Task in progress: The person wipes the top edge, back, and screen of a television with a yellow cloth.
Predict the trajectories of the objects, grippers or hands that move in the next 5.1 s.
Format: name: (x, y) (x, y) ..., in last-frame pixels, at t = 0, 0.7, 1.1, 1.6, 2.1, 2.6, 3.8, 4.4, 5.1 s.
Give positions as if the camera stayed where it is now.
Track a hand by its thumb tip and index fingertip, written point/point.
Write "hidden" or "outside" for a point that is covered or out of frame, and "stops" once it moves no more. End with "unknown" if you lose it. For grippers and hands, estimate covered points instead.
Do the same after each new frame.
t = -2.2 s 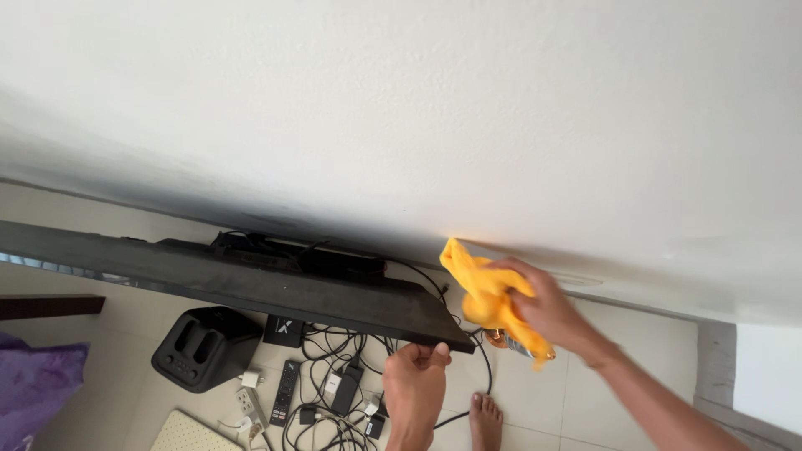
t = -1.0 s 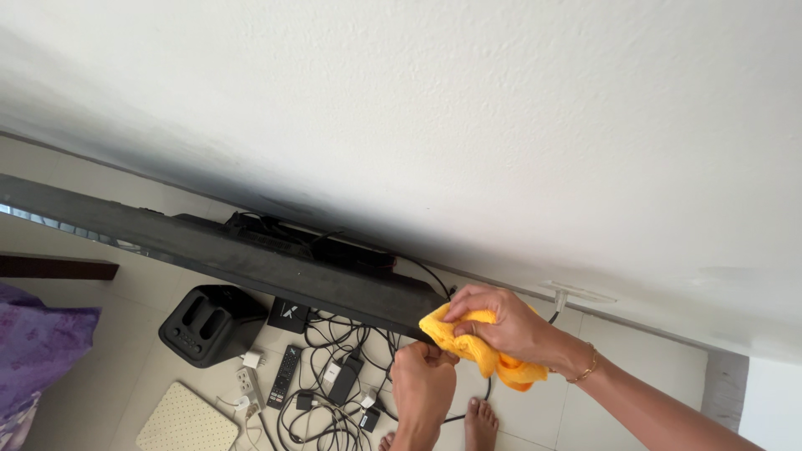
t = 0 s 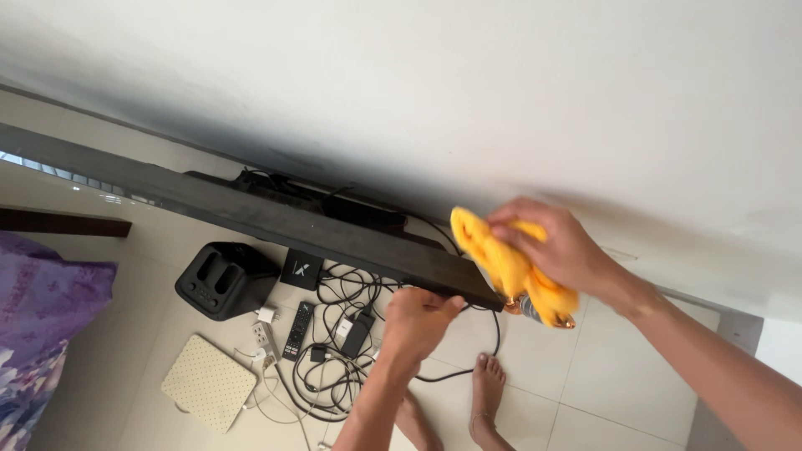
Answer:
yellow cloth: (511, 266) (454, 258) (467, 231) (467, 284) (454, 254) (444, 266) (477, 284) (464, 267) (466, 282)
left hand: (461, 299)/(450, 304) (445, 298)/(444, 311) (440, 296)/(438, 312) (429, 304)/(433, 302) (440, 299)/(437, 310) (424, 307)/(436, 305) (427, 301)/(431, 300) (424, 295)/(427, 292) (377, 266)/(384, 277)
right hand: (495, 235)/(487, 229) (413, 258)/(413, 253) (408, 216)/(409, 212) (444, 285)/(436, 266) (407, 224)/(408, 229) (442, 242)/(434, 223) (447, 269)/(461, 273) (408, 264)/(426, 260) (412, 281)/(424, 263)

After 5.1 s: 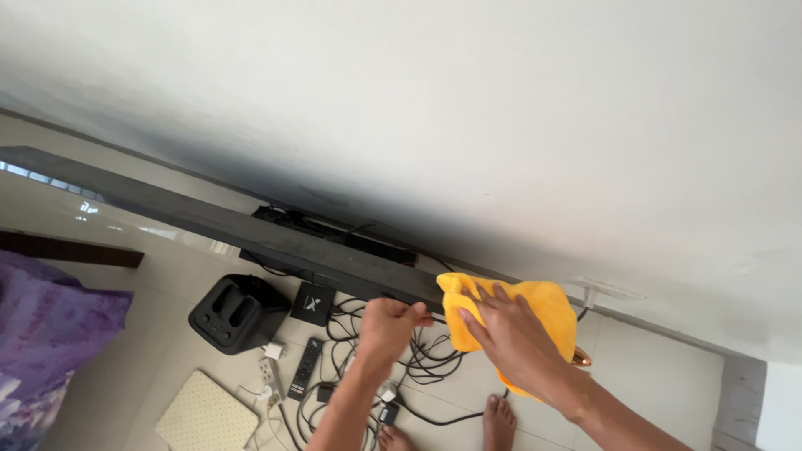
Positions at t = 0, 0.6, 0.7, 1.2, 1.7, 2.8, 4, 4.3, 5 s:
yellow cloth: (514, 319) (495, 332) (488, 326) (492, 330) (458, 298) (459, 290) (457, 305) (444, 295) (493, 321)
left hand: (425, 301)/(429, 312) (407, 303)/(417, 313) (405, 300)/(416, 310) (403, 298)/(414, 311) (398, 314)/(410, 317) (402, 304)/(418, 315) (405, 306)/(414, 322) (397, 317)/(406, 321) (402, 298)/(397, 323)
right hand: (463, 316)/(470, 300) (455, 314)/(467, 288) (440, 307)/(456, 290) (448, 308)/(463, 292) (398, 289)/(412, 294) (404, 278)/(410, 256) (441, 320)/(427, 309) (400, 277)/(405, 249) (465, 287)/(478, 306)

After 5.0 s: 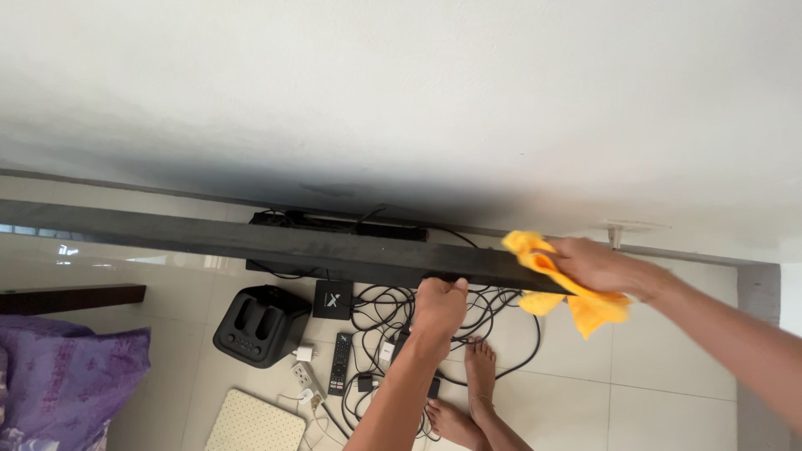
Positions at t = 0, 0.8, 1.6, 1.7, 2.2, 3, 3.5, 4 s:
yellow cloth: (564, 283) (454, 256) (478, 257) (459, 247) (532, 259) (500, 257) (434, 255) (528, 271)
left hand: (461, 282)/(462, 308) (427, 296)/(438, 297) (436, 293)/(449, 291) (435, 293)/(445, 280) (432, 275)/(450, 287) (432, 275)/(450, 284) (424, 300)/(438, 298) (428, 278)/(447, 290)
right hand: (528, 256)/(541, 272) (414, 259)/(400, 229) (427, 255)/(427, 228) (412, 249)/(414, 219) (532, 254)/(522, 258) (486, 261)/(473, 247) (405, 243)/(404, 228) (542, 270)/(529, 260)

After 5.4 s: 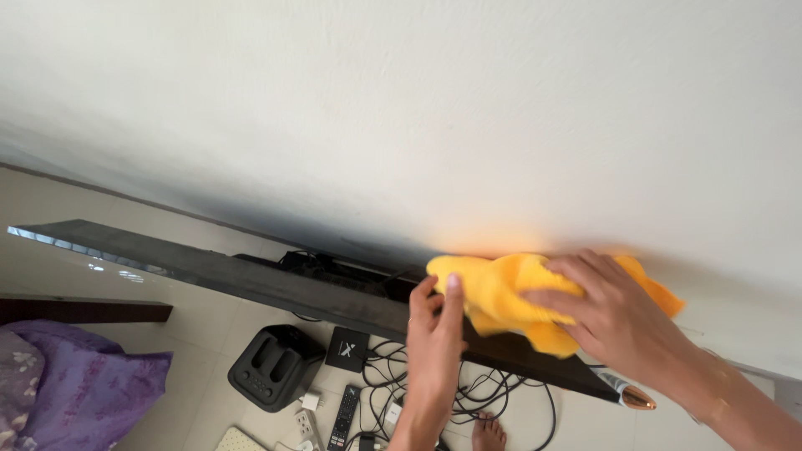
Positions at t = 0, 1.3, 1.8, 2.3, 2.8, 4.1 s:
yellow cloth: (533, 296) (502, 307) (460, 340) (373, 320) (406, 281) (451, 323)
left hand: (451, 278)/(435, 281) (359, 302)/(343, 299) (337, 318)/(350, 325) (338, 331)/(351, 330) (330, 312)/(346, 326) (345, 320)/(356, 332)
right hand: (559, 319)/(532, 289) (492, 323)/(502, 281) (414, 354)/(418, 305) (337, 323)/(342, 291) (402, 264)/(399, 249) (449, 300)/(456, 286)

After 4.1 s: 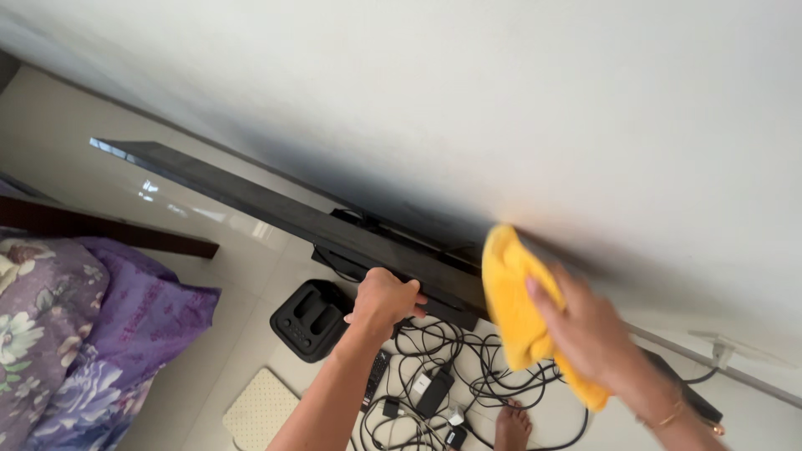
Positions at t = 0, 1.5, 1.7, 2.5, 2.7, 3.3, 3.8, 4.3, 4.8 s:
yellow cloth: (526, 311) (461, 281) (422, 257) (336, 187) (354, 187) (360, 200) (390, 229) (444, 246) (441, 165)
left hand: (411, 286)/(420, 300) (420, 296)/(424, 297) (422, 298)/(426, 292) (433, 278)/(439, 294) (433, 280)/(431, 298) (261, 278)/(279, 273) (212, 276)/(236, 260) (280, 253)/(298, 247) (275, 154)/(291, 157)
right hand: (533, 287)/(534, 274) (439, 269)/(458, 291) (402, 244)/(416, 264) (368, 120)/(318, 130) (363, 133)/(328, 143) (380, 145)/(378, 139) (406, 227)/(418, 195) (455, 234)/(470, 202) (457, 150)/(466, 134)

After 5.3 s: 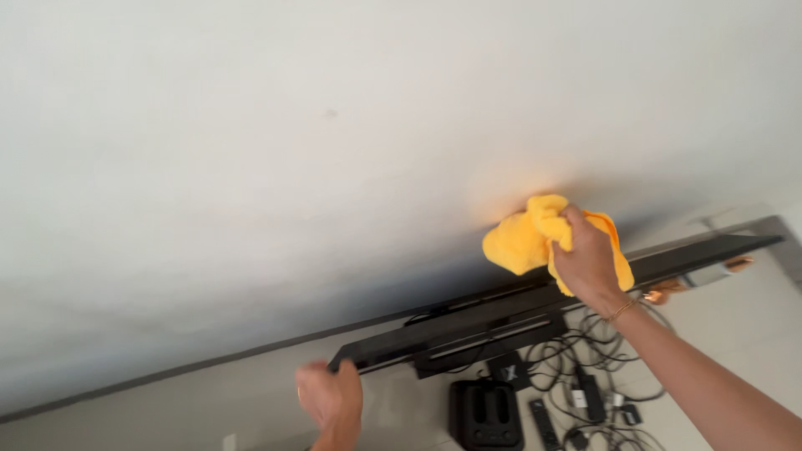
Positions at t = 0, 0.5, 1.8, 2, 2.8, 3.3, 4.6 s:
yellow cloth: (551, 241) (546, 221) (529, 285) (515, 286) (576, 279) (514, 293) (507, 289)
left hand: (343, 365)/(322, 368) (479, 334)/(489, 360) (488, 335)/(499, 332) (498, 339)/(503, 332) (492, 353)/(502, 332) (492, 359)/(510, 334) (431, 330)/(470, 345)
right hand: (553, 240)/(556, 217) (555, 224)/(554, 203) (525, 319)/(505, 307) (512, 311)/(496, 303) (566, 316)/(543, 284) (497, 339)/(478, 309) (483, 324)/(472, 296)

